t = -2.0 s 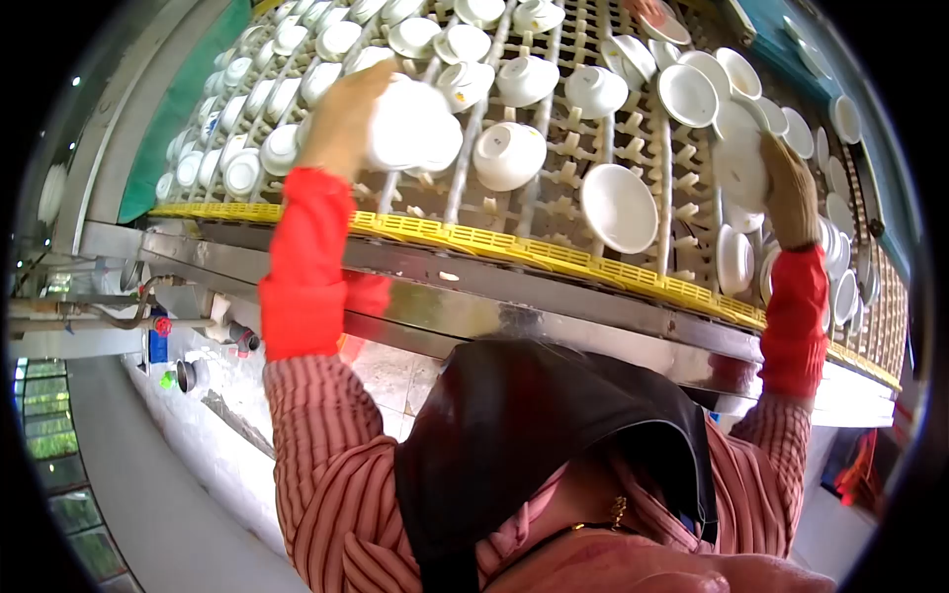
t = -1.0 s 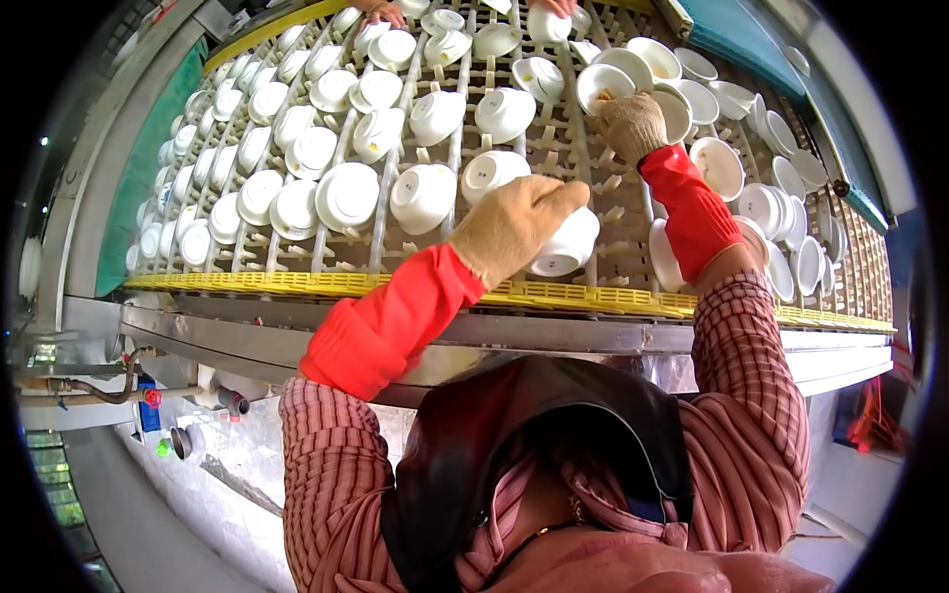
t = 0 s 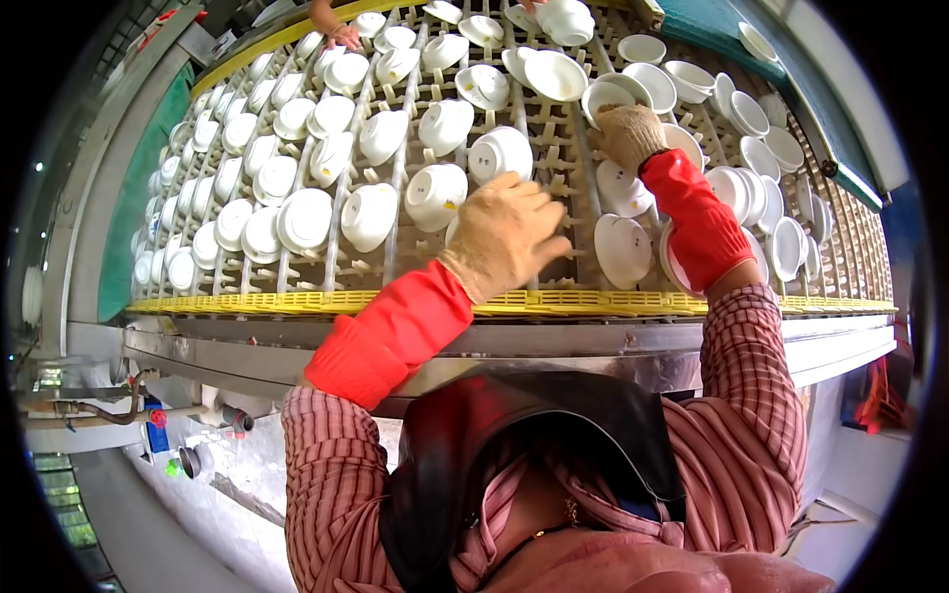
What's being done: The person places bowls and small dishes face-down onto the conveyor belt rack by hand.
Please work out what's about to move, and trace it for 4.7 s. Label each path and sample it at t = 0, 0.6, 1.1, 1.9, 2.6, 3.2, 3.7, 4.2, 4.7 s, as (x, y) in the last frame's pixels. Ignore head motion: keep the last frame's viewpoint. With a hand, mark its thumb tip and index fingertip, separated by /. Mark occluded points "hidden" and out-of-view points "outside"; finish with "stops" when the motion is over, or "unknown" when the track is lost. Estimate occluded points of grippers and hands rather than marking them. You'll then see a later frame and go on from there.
white bowl: (555, 74) (555, 74) (553, 79) (515, 156) hidden hidden hidden hidden hidden
white bowl: (611, 101) (611, 90) (558, 150) (558, 150) (567, 138) (564, 156) (561, 168) stops
white bowl: hidden hidden hidden (662, 93) (662, 93) (639, 100) (609, 115) stops
white bowl: hidden hidden hidden hidden hidden hidden (644, 89) (665, 156) (665, 156)
white bowl: hidden (685, 260) (685, 260) (685, 260) (685, 260) (685, 260) (685, 260) (690, 246) (578, 244)
left hand: (560, 245)/(551, 218) (612, 176)/(603, 164) (549, 99)/(545, 88) (538, 160)/(519, 128) (599, 197)/(569, 171) (564, 109)/(568, 100) (625, 238)/(642, 206) (665, 284)/(677, 266) (585, 185)/(577, 207)
right hand: (591, 129)/(605, 121) (600, 98)/(616, 81) (607, 122)/(609, 92) (598, 100)/(605, 91) (624, 131)/(632, 116) (656, 86)/(648, 76) (648, 115)/(644, 88) (694, 130)/(691, 116) (710, 201)/(706, 178)

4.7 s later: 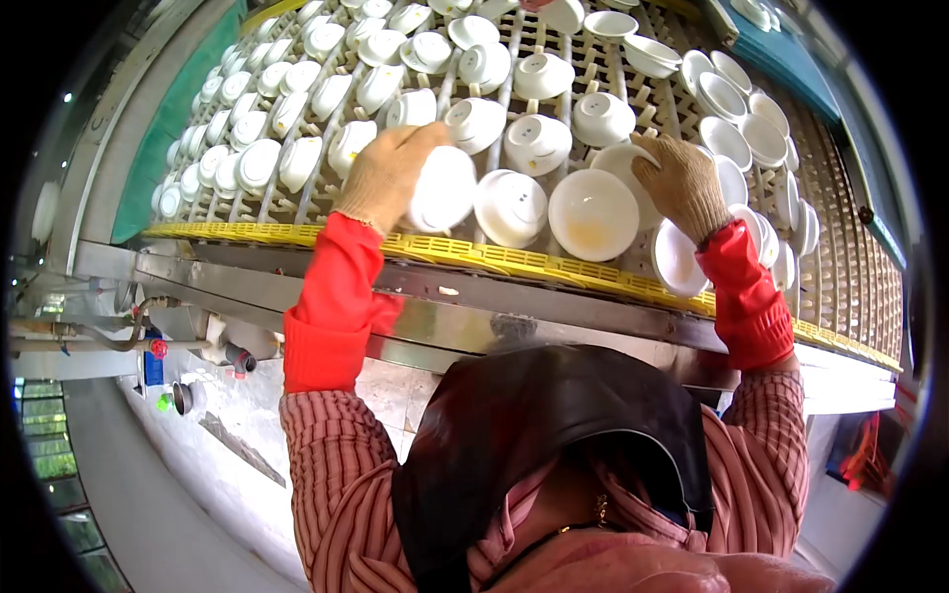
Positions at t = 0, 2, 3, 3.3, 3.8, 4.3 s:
white bowl: (593, 215) (680, 239) (631, 169) (671, 129) (708, 171) (693, 173)
white bowl: hidden (722, 142) (722, 142) (717, 138) (753, 176) (781, 212)
white bowl: hidden hidden (771, 159) (771, 159) (768, 148) (797, 158)
left hand: (435, 128)/(445, 152) (665, 255)/(685, 215) (633, 160)/(637, 119) (653, 133)/(667, 85) (715, 143)/(708, 134) (649, 76)/(628, 69)
right hand: (635, 163)/(637, 139) (793, 210)/(792, 210) (738, 211)/(737, 194) (709, 154)/(709, 120) (755, 172)/(757, 166) (800, 142)/(795, 135)

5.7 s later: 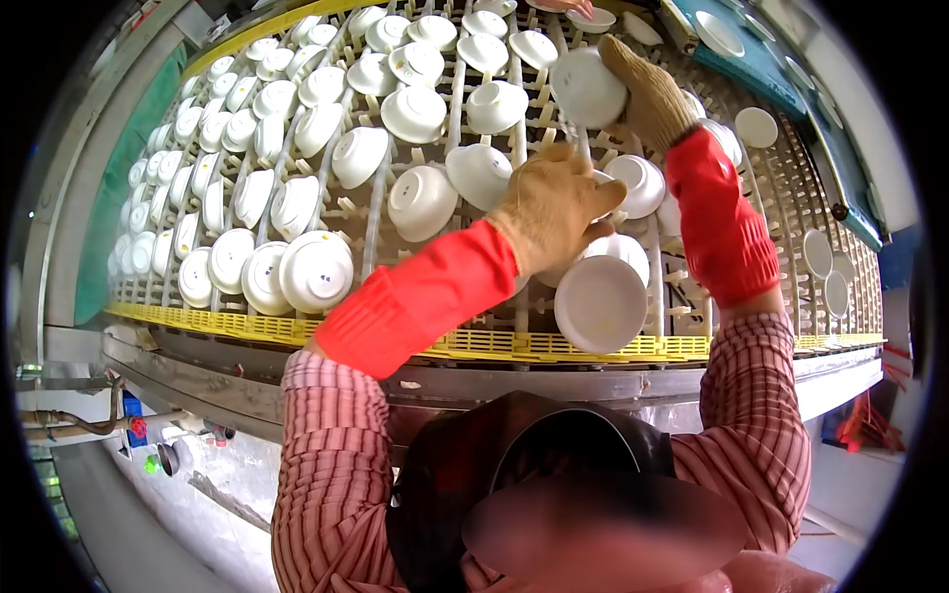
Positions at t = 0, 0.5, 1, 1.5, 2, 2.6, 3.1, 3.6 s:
white bowl: (601, 304) (601, 304) (601, 304) (601, 304) (601, 304) (635, 303) (632, 299) (624, 116)
white bowl: (633, 185) (572, 193) (391, 259) (393, 278) stops
white bowl: (589, 86) (550, 98) (550, 98) (550, 98) (550, 98) hidden hidden hidden
white bowl: hidden (603, 88) (592, 116) (561, 150) (561, 150) (561, 150) (561, 150) hidden
left hand: (606, 231)/(607, 202) (582, 172)/(569, 168) (370, 205)/(389, 216) (368, 232)/(336, 211) (298, 201)/(293, 211) (651, 353)/(620, 285) (636, 283)/(618, 273) (631, 67)/(596, 75)
right hand: (599, 68)/(590, 69) (593, 125)/(601, 113) (617, 102)/(605, 105) (660, 212)/(647, 152) (772, 234)/(773, 219) (699, 211)/(710, 162) (728, 157)/(735, 158) (784, 249)/(789, 258)

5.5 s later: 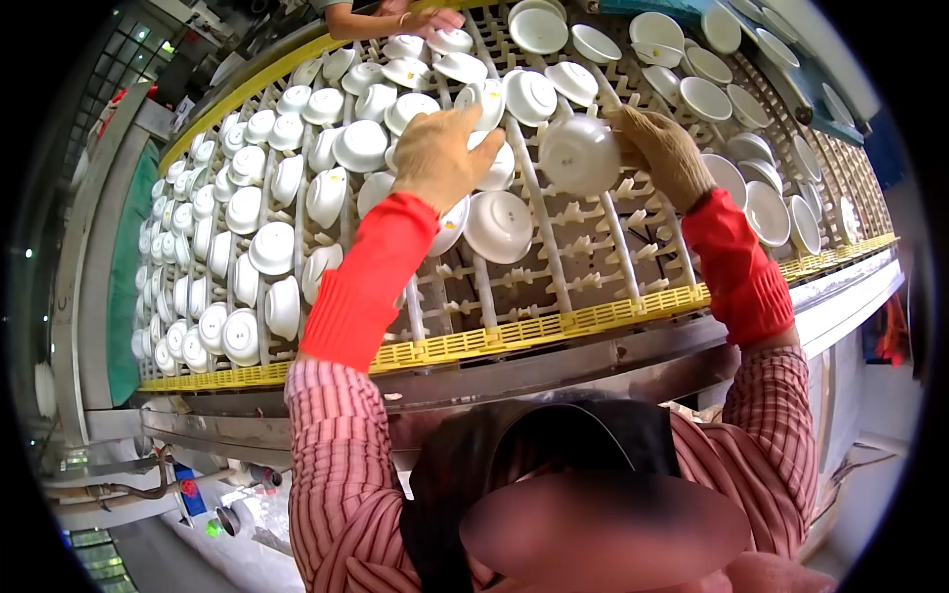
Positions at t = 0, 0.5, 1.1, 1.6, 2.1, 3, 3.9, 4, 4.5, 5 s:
white bowl: (721, 181) (715, 172) (672, 123) (606, 123) stops
white bowl: (498, 225) (498, 225) (593, 236) (584, 231) (580, 253) hidden hidden hidden hidden hidden
white bowl: hidden hidden hidden (758, 219) (746, 212) (500, 279) (589, 240) (589, 240) (589, 240) hidden
white bowl: hidden hidden hidden hidden hidden (826, 297) (783, 223) (786, 228) (567, 231) (567, 231)
white bowl: hidden hidden hidden hidden hidden hidden (738, 138) (738, 138) (738, 138) (699, 87)
left hand: (496, 138)/(475, 114) (553, 87)/(515, 78) (606, 229)/(601, 194) (589, 251)/(581, 204) (552, 310)/(539, 303) (324, 288)/(349, 275) (554, 238)/(524, 241) (615, 236)/(586, 234) (658, 216)/(644, 203) (734, 137)/(722, 113)
right hand: (623, 122)/(622, 125) (698, 203)/(709, 194) (680, 119)/(682, 101) (752, 192)/(762, 159) (745, 204)/(750, 199) (541, 272)/(530, 249) (775, 223)/(777, 215) (772, 222)/(771, 207) (758, 159)/(762, 136) (742, 155)/(751, 126)

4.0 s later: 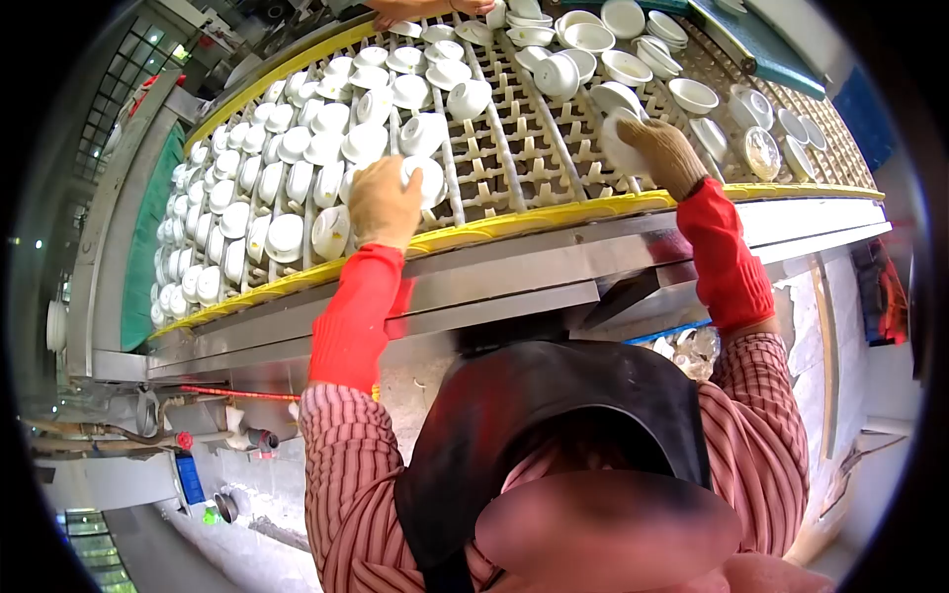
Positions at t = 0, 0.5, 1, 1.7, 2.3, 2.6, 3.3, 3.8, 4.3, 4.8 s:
white bowl: (623, 141) (414, 180) (414, 180) (414, 180) (414, 180) (414, 180) (414, 180) (414, 180) hidden hidden
white bowl: (556, 76) (556, 76) (539, 52) (539, 188) (531, 192) stops
white bowl: hidden hidden (611, 101) (608, 76) (585, 165) stops
white bowl: hidden hidden hidden (574, 59) (572, 70) (542, 105) (505, 132) (505, 132) hidden hidden
white bowl: hidden hidden hidden hidden (621, 73) (632, 85) (584, 119) stops
white bowl: hidden hidden hidden (605, 29) (605, 29) (605, 29) (603, 55) (592, 58) (514, 93) (515, 97)
white bowl: hidden hidden hidden (691, 97) (691, 97) (691, 97) (670, 96) (654, 96) (593, 43) (548, 39)
left hand: (419, 169)/(401, 172) (464, 150)/(449, 143) (590, 85)/(576, 67) (549, 138)/(537, 153) (591, 90)/(573, 89) (547, 68)/(545, 82) (612, 90)/(593, 80) (594, 84)/(570, 79) (499, 79)/(486, 87) (516, 83)/(495, 86)
right hand: (619, 144)/(622, 132) (591, 90)/(610, 73) (610, 102)/(624, 76) (616, 70)/(614, 41) (624, 94)/(628, 85) (625, 79)/(628, 91) (661, 101)/(669, 93) (645, 78)/(640, 85) (586, 40)/(585, 25) (549, 41)/(548, 24)

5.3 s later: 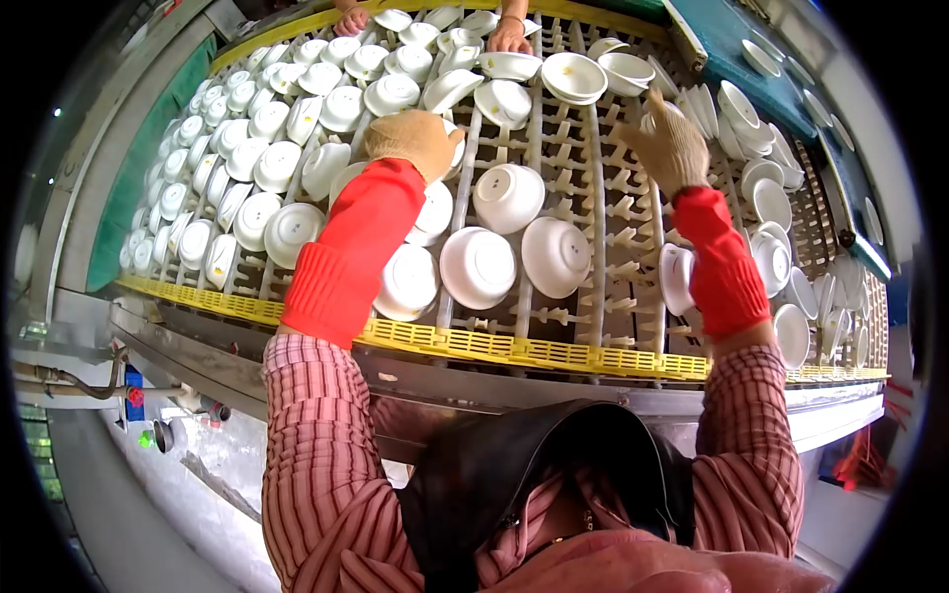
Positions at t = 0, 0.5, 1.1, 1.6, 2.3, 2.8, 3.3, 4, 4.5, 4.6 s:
white bowl: (452, 90) (449, 79) (472, 96) hidden hidden hidden hidden hidden hidden hidden
white bowl: (652, 158) (640, 176) (508, 139) hidden hidden hidden hidden hidden hidden hidden
white bowl: (574, 77) (574, 77) (574, 77) (574, 77) (592, 79) (593, 154) (600, 171) stops
white bowl: hidden hidden hidden (686, 192) (629, 163) stops
white bowl: hidden hidden hidden hidden hidden (591, 81) (576, 76) (565, 95) (634, 131) (634, 131)
white bowl: hidden hidden hidden hidden (748, 263) (748, 263) (737, 252) (687, 196) stops
left hand: (459, 131)/(429, 135) (431, 65)/(433, 59) (470, 97)/(460, 83) (567, 122)/(548, 105) (594, 108)/(579, 91) (590, 103)/(572, 113) (585, 108)/(565, 97) (538, 62)/(533, 56) (657, 192)/(646, 166) (686, 277)/(707, 251)
right hand: (626, 126)/(646, 111) (631, 146)/(633, 141) (639, 197)/(646, 156) (665, 210)/(672, 187) (743, 238)/(747, 204) (734, 296)/(739, 270) (735, 277)/(738, 275) (739, 247)/(750, 213) (748, 256)/(767, 212) (750, 252)/(765, 218)

